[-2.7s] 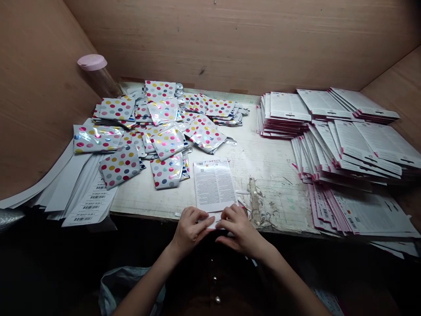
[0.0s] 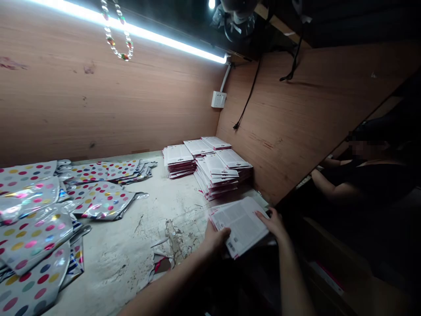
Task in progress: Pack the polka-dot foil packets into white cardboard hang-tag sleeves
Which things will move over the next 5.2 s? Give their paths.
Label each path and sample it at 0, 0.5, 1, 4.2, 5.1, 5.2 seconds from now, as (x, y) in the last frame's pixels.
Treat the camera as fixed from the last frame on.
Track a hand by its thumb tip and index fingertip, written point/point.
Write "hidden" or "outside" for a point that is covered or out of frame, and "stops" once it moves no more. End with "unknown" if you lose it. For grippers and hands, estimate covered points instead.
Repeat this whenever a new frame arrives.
stack of empty white sleeves: (239, 225) (175, 238) (138, 250) (99, 258) stops
polka-dot foil packet: (33, 285) (33, 285) (33, 285) outside hidden hidden
left hand: (233, 225)/(224, 218) (142, 259)/(143, 238) (119, 231)/(122, 215) unknown
right hand: (256, 212)/(263, 208) (196, 238)/(199, 229) (141, 271)/(151, 251) outside unknown

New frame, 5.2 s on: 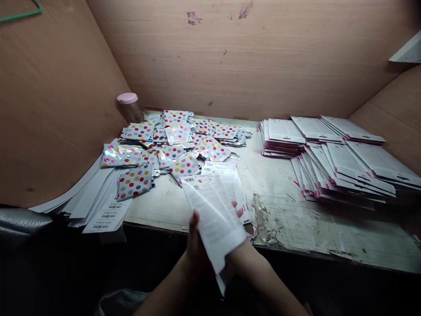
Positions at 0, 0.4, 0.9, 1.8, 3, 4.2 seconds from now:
white hang-tag sleeve: (214, 224) (221, 200) (223, 192) (223, 189) (282, 186) (282, 186)
white hang-tag sleeve: hidden hidden hidden hidden (212, 195) (127, 238)
left hand: (192, 207)/(232, 210) (214, 194)/(208, 180) (225, 228)/(227, 204) (221, 218)/(223, 213) (197, 202)/(192, 202) unknown
right hand: (212, 241)/(204, 226) (247, 210)/(245, 202) (238, 203)/(236, 203) (238, 221)/(233, 215) (258, 214)/(253, 208) (175, 238)/(164, 223)

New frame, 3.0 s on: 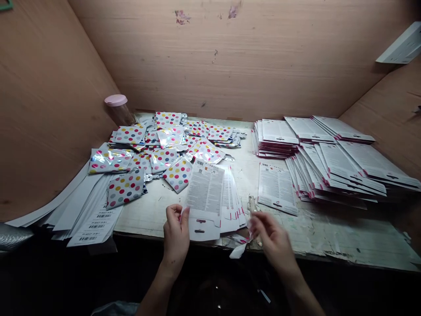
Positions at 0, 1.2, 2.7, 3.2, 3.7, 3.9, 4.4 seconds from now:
white hang-tag sleeve: (205, 200) (110, 254) hidden (155, 212) (206, 218) (218, 197) (219, 194)
polka-dot foil packet: (178, 174) (178, 174) (162, 225) (206, 222) hidden hidden hidden
right hand: (252, 219)/(247, 212) (164, 251)/(153, 235) (179, 224)/(162, 213) (196, 278)/(187, 233) (216, 258)/(204, 241) (243, 226)/(242, 215) (236, 210)/(232, 212)

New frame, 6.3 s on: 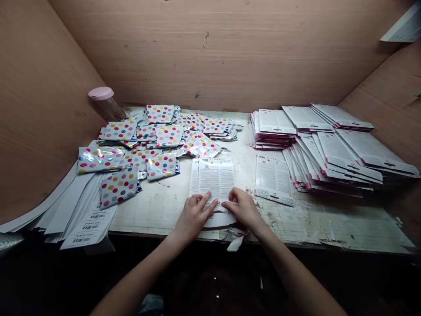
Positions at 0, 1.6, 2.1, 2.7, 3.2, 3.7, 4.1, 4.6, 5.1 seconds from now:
white hang-tag sleeve: (216, 186) (266, 166) (336, 94) (337, 115) stops
bunch of polka-dot foil packets: (218, 127) (218, 127) (218, 127) (218, 125) (222, 129) (227, 121) (271, 177) (275, 183) (275, 183)
white hang-tag sleeve: hidden (207, 193) (207, 193) (207, 192) (207, 192) (207, 191) (206, 181) (199, 194) (176, 196)
right hand: (224, 201)/(229, 202) (274, 174)/(265, 166) (357, 101)/(360, 88) (218, 137)/(213, 127) (221, 135)/(221, 128) (229, 132)/(230, 125) (261, 184)/(266, 172) (236, 212)/(229, 212) (261, 196)/(253, 197)

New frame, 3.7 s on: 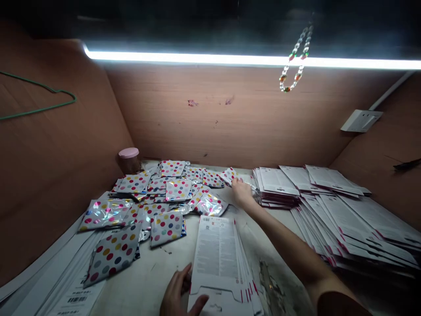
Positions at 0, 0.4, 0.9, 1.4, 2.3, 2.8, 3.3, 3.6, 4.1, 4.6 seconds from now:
bunch of polka-dot foil packets: (234, 180) (289, 249) (295, 259) stops
white hang-tag sleeve: (216, 263) (216, 249) (210, 272) (188, 278) (194, 269) (204, 273) (220, 286) (224, 266) stops
polka-dot foil packet: hidden hidden (295, 248) (295, 248) outside outside hidden hidden hidden hidden
left hand: (207, 290)/(194, 262) (207, 280)/(196, 262) outside/(217, 312) (166, 300)/(203, 247) (167, 267)/(207, 238) (181, 279)/(210, 242) (211, 267)/(223, 256) (219, 266)/(203, 240) outside/(231, 277) outside/(232, 280)
right hand: (237, 190)/(238, 183) (279, 258)/(282, 241) (259, 310)/(249, 308) (285, 283)/(275, 282) outside outside/(248, 309) unknown

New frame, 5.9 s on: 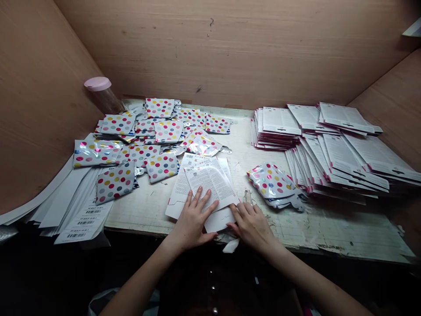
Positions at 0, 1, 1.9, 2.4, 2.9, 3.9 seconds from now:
white hang-tag sleeve: (213, 193) (212, 183) (212, 185) (226, 177) (285, 113) (291, 115)
white hang-tag sleeve: (178, 195) (178, 195) (178, 195) (191, 187) (192, 189) (214, 221)
left hand: (215, 233)/(220, 202) (208, 209)/(216, 202) (212, 211)/(213, 197) (191, 199)/(172, 180) (180, 195)/(174, 189) unknown
right hand: (227, 223)/(228, 207) (224, 204)/(218, 196) (219, 208)/(212, 197) (240, 194)/(228, 184) (274, 132)/(274, 121) (235, 215)/(205, 216)

